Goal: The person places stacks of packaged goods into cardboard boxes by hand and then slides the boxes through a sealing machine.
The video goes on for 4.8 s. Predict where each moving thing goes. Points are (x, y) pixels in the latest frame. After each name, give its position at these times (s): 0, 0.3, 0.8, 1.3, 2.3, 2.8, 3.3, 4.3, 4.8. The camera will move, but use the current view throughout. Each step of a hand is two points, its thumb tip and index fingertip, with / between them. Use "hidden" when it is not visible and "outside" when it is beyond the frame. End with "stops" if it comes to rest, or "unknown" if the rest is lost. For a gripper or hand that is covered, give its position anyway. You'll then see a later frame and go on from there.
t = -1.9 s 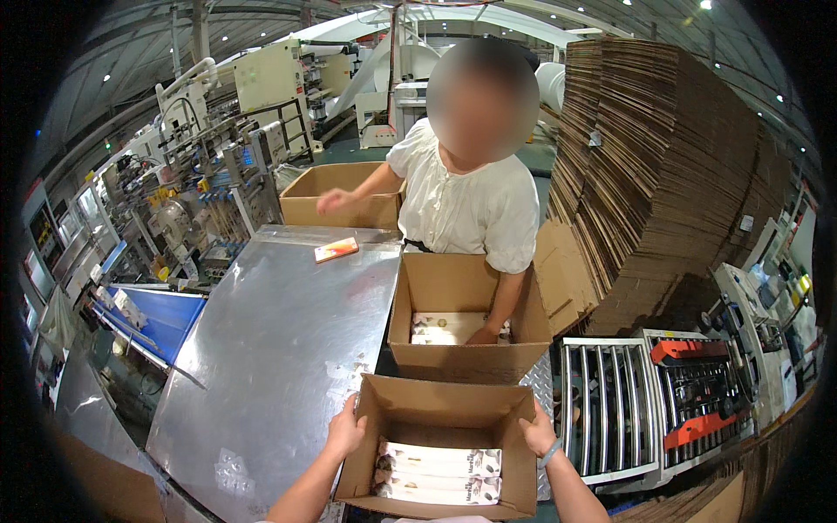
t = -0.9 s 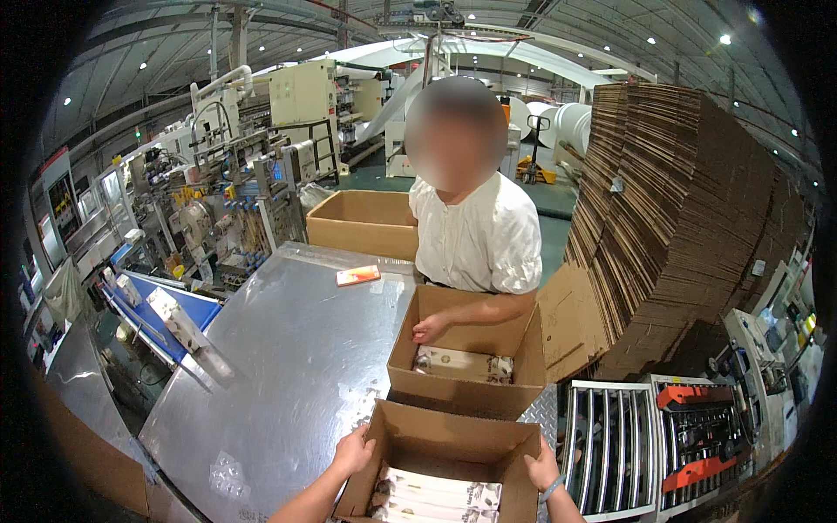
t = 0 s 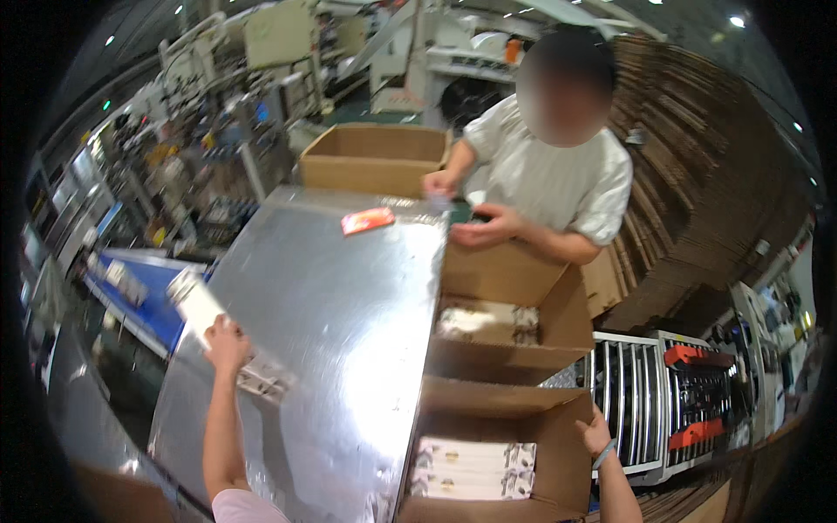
brown cardboard box: (497, 451) (496, 455) (546, 500) (481, 455) (506, 444) stops
floral tissue pack: (222, 333) (274, 374) (636, 451) (501, 426) (482, 423) stops
clear plastic adhesive hooks: hidden hidden hidden hidden hidden (383, 488) (427, 464) (433, 474) (437, 479)
left hand: (248, 341)/(241, 333) (282, 384)/(266, 333) (462, 474)/(493, 445) (475, 441)/(486, 429) (246, 467)/(238, 460) (362, 477)/(365, 466) (411, 464)/(412, 456) (433, 497)/(443, 482) (431, 499)/(437, 492)
right hand: (579, 426)/(583, 401) (583, 426)/(586, 403) (569, 420)/(575, 399) (579, 424)/(582, 397) (467, 450)/(461, 438) (400, 491)/(387, 468) (433, 457)/(429, 447) (439, 451)/(444, 448) (472, 440)/(482, 436)

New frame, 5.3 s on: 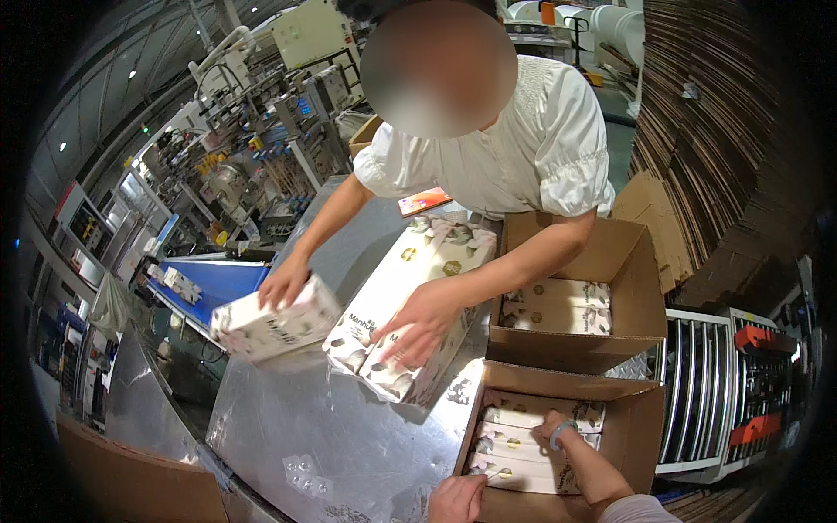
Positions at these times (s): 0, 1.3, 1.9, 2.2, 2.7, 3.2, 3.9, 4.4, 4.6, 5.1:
brown cardboard box: (560, 442) (560, 442) (560, 442) (560, 442) (547, 439) (544, 422) (553, 437) stops
floral tissue pack: (180, 284) (180, 284) (263, 321) (268, 322) (327, 353) (603, 481) (533, 487) stops
floral tissue pack: hidden hidden (165, 318) (165, 318) (165, 318) (165, 318) (165, 318) (206, 365) (266, 420) (350, 399)
floral tissue pack: hidden hidden hidden hidden hidden hidden (184, 303) (184, 303) (184, 303) (243, 315)
left hand: (477, 488)/(482, 480) (465, 486)/(462, 473) (275, 314)/(257, 301) (275, 312)/(266, 316) (323, 360)/(298, 313) (494, 517)/(517, 468) (403, 331)/(391, 301) (335, 330)/(329, 324) (387, 435)/(389, 399) (259, 282)/(248, 280)
right hand: (534, 438)/(540, 426) (573, 432)/(576, 430) (564, 447)/(571, 429) (645, 434)/(655, 418) (629, 432)/(652, 397) (637, 413)/(648, 391) (642, 422)/(652, 402) (577, 412)/(582, 375) (435, 415)/(446, 363) (411, 416)/(421, 390)

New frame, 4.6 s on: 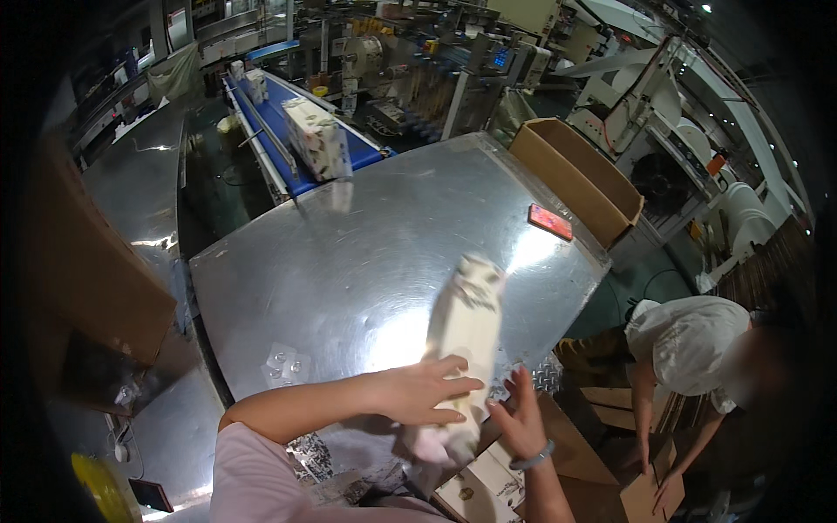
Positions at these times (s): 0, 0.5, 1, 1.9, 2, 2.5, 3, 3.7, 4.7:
brown cardboard box: (543, 464) (543, 464) (543, 464) (543, 464) (543, 464) (543, 464) (504, 465) (521, 479) outside
floral tissue pack: (460, 356) (460, 356) (479, 362) (512, 512) (516, 491) (520, 484) (520, 484) hidden hidden
floral tissue pack: (316, 137) (355, 185) (418, 340) (586, 503) (574, 471) (565, 473) (565, 473) hidden hidden
left hand: (457, 404)/(474, 372) (393, 170)/(377, 158) (414, 347)/(412, 326) (573, 495)/(595, 463) (570, 475)/(581, 449) (540, 462)/(551, 439) (508, 471)/(506, 445) (486, 440)/(491, 418) (642, 516)/(636, 511)
right hand: (493, 407)/(523, 371) (463, 393)/(476, 374) (456, 391)/(473, 359) (485, 505)/(467, 495) (493, 488)/(473, 487) outside (504, 517)/(522, 490) (565, 504)/(556, 508) outside

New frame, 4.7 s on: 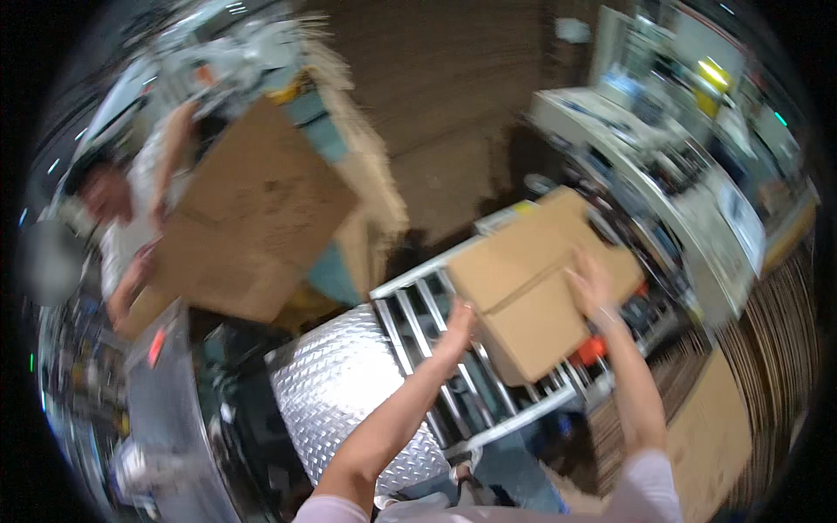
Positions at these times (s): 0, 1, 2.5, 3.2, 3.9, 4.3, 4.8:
brown cardboard box: (543, 285) (597, 299) hidden hidden hidden hidden hidden
brown cardboard box: hidden (656, 443) (283, 469) (240, 493) (360, 433) (284, 451) (321, 437)
left hand: (475, 318)/(472, 317) (349, 453)/(349, 448) (234, 474)/(220, 449) (239, 502)/(243, 472) (265, 485)/(280, 474) (305, 516)/(319, 494) (131, 444)/(120, 440)
right hand: (583, 283)/(591, 262) (605, 475)/(623, 459) outside/(304, 519) outside (455, 412)/(451, 405) (356, 451)/(354, 441) (344, 444)/(365, 422)

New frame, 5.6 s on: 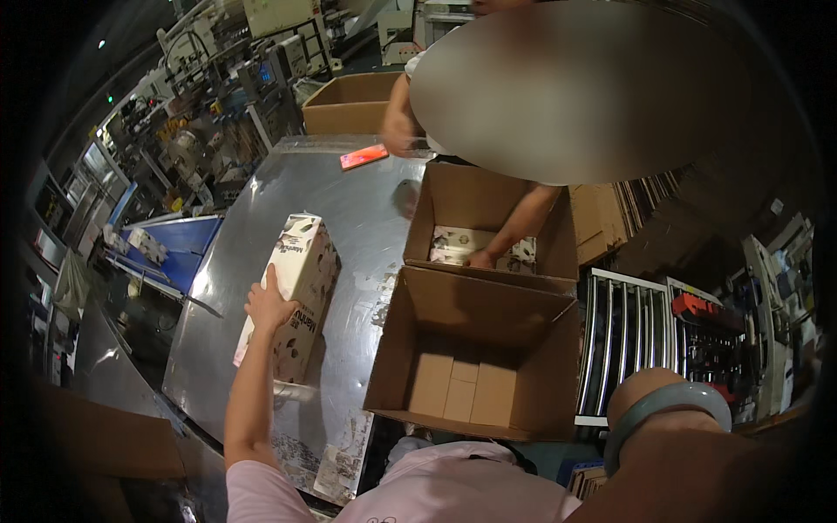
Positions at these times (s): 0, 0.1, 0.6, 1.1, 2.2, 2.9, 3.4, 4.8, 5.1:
brown cardboard box: (471, 356) (471, 356) (471, 356) (490, 359) (474, 355) stops
floral tissue pack: (290, 298) (294, 295) (555, 361) (475, 410) hidden hidden (451, 409) stops
floral tissue pack: (146, 246) (146, 246) (146, 246) (146, 246) (197, 265) (229, 298) (286, 299) (470, 379) (467, 384)
floral tissue pack: hidden hidden hidden (146, 237) (146, 237) (183, 256) (290, 330) (486, 353) (488, 354)
left hand: (291, 308)/(268, 264) (292, 309)/(271, 262) (414, 394)/(427, 322) (460, 416)/(483, 412) (312, 300)/(304, 288) (215, 224)/(202, 219) (278, 316)/(283, 309) (441, 351)/(440, 348) (441, 343)/(440, 342)
right hand: (692, 519)/(683, 492) (715, 505)/(717, 481) (568, 363)/(597, 329) (564, 380)/(574, 358) (359, 297)/(365, 271) (336, 305)/(344, 292) (328, 300)/(338, 299) (458, 389)/(460, 367) (496, 398)/(484, 372)

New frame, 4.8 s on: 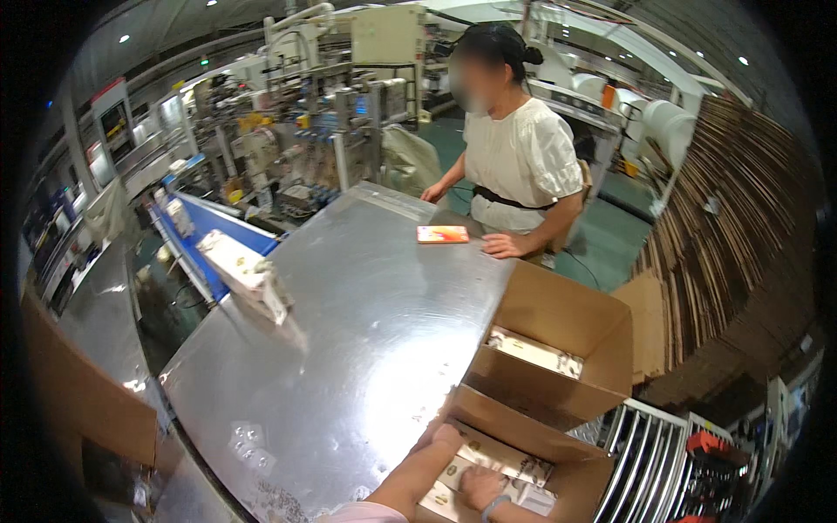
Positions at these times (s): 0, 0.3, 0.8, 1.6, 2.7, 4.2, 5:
floral tissue pack: (245, 275) (245, 275) (245, 275) (245, 275) (245, 275) (394, 392) (421, 392)
floral tissue pack: (179, 217) (179, 217) (179, 217) (179, 217) (179, 217) (302, 332) (334, 372)
floral tissue pack: hidden hidden hidden hidden hidden (210, 248) (278, 324)
clear plastic adhesive hooks: hidden hidden (238, 451) (464, 441) hidden hidden hidden
left hand: (457, 446)/(456, 443) (459, 440)/(458, 438) (277, 425)/(278, 415) (452, 428)/(469, 435) (486, 451)/(486, 441) (312, 359)/(292, 318) (303, 352)/(302, 348)
right hand: (465, 488)/(472, 467) (500, 504)/(496, 478) (506, 475)/(512, 460) (473, 446)/(478, 441) (506, 482)/(513, 480) (370, 390)/(395, 360) (396, 373)/(402, 367)

